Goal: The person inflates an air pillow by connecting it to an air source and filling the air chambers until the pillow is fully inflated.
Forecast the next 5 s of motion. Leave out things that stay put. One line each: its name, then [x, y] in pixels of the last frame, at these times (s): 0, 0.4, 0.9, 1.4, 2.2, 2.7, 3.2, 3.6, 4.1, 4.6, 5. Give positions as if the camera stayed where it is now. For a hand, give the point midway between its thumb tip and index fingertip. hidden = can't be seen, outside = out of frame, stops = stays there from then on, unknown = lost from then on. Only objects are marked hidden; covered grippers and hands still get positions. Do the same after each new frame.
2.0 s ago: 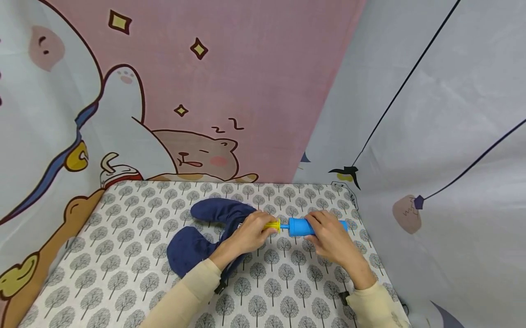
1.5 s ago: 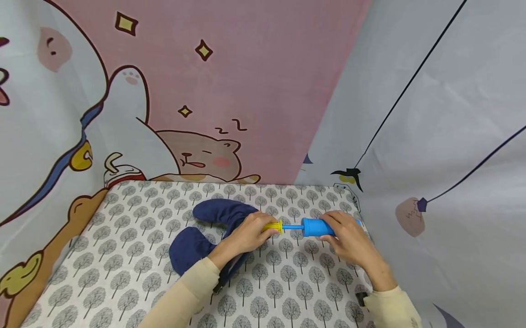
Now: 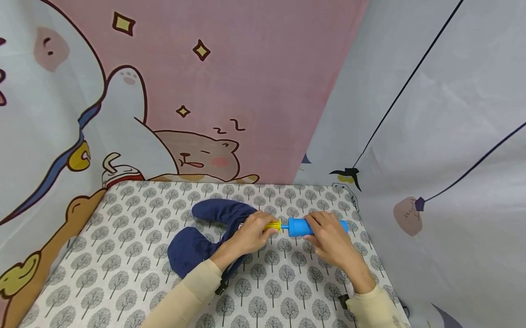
blue hand pump with yellow nozzle: [306, 227] [308, 227] [328, 225] [322, 227] [300, 227] [315, 231] [329, 228] [316, 230] [302, 230] [315, 231] [330, 228]
right hand: [310, 229] [315, 228] [344, 227] [333, 227] [304, 230] [326, 232] [345, 228] [327, 232] [307, 231] [328, 232] [345, 229]

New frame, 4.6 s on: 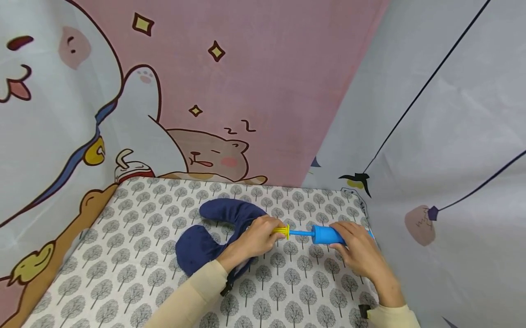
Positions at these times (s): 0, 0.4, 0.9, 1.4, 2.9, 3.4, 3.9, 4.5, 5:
blue hand pump with yellow nozzle: [323, 235] [338, 234] [323, 234] [308, 232] [323, 232] [309, 232] [316, 234] [332, 236] [315, 236]
right hand: [336, 237] [353, 235] [333, 235] [313, 234] [335, 234] [314, 235] [329, 236] [348, 240] [326, 239]

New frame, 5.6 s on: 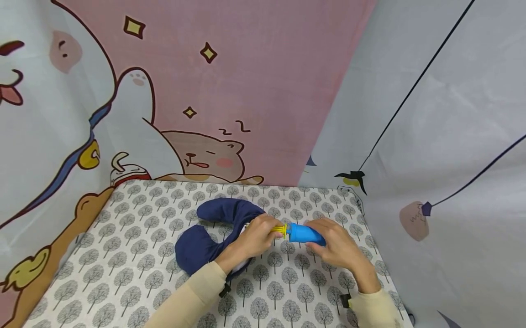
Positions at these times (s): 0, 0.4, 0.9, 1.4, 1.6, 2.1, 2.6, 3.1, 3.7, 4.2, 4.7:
blue hand pump with yellow nozzle: [302, 233] [320, 235] [320, 233] [303, 232] [301, 231] [317, 233] [330, 236] [311, 232] [302, 230] [330, 231] [322, 229]
right hand: [312, 235] [334, 236] [335, 235] [312, 234] [309, 233] [332, 235] [348, 239] [323, 233] [312, 232] [348, 232] [335, 230]

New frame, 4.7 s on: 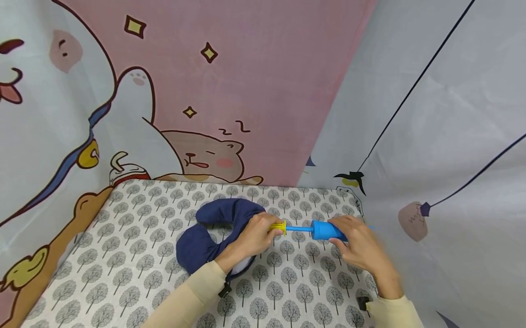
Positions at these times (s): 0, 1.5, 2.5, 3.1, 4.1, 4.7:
blue hand pump with yellow nozzle: [321, 230] [334, 229] [307, 229] [321, 231] [316, 229] [309, 230]
right hand: [335, 230] [349, 230] [312, 230] [333, 232] [324, 229] [315, 230]

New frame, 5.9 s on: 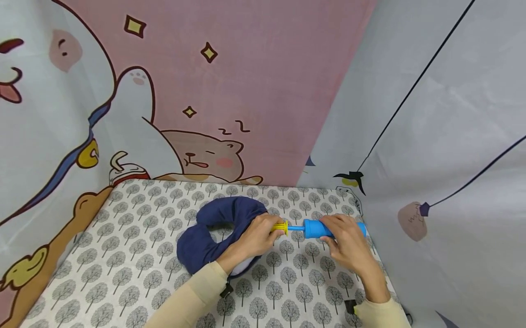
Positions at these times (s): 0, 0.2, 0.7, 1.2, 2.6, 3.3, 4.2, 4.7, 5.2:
blue hand pump with yellow nozzle: [318, 229] [311, 229] [316, 230] [340, 231] [316, 230] [344, 231] [312, 229] [321, 229] [343, 228]
right hand: [326, 229] [317, 229] [323, 231] [355, 231] [324, 230] [359, 232] [316, 229] [329, 231] [358, 230]

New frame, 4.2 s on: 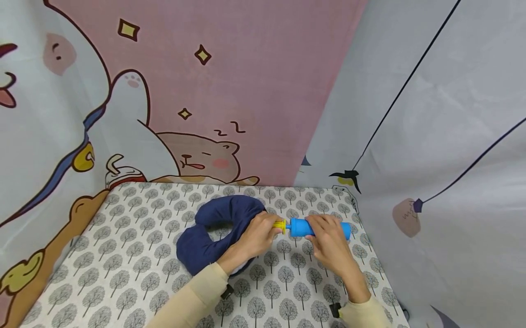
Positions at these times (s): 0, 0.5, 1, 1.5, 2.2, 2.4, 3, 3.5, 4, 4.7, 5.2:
blue hand pump with yellow nozzle: [308, 228] [317, 228] [339, 226] [321, 225] [311, 226] [321, 226] [336, 225] [319, 226] [309, 227] [334, 227] [332, 226]
right hand: [312, 227] [325, 229] [353, 227] [329, 225] [316, 227] [330, 226] [347, 222] [325, 226] [312, 226] [349, 226] [344, 226]

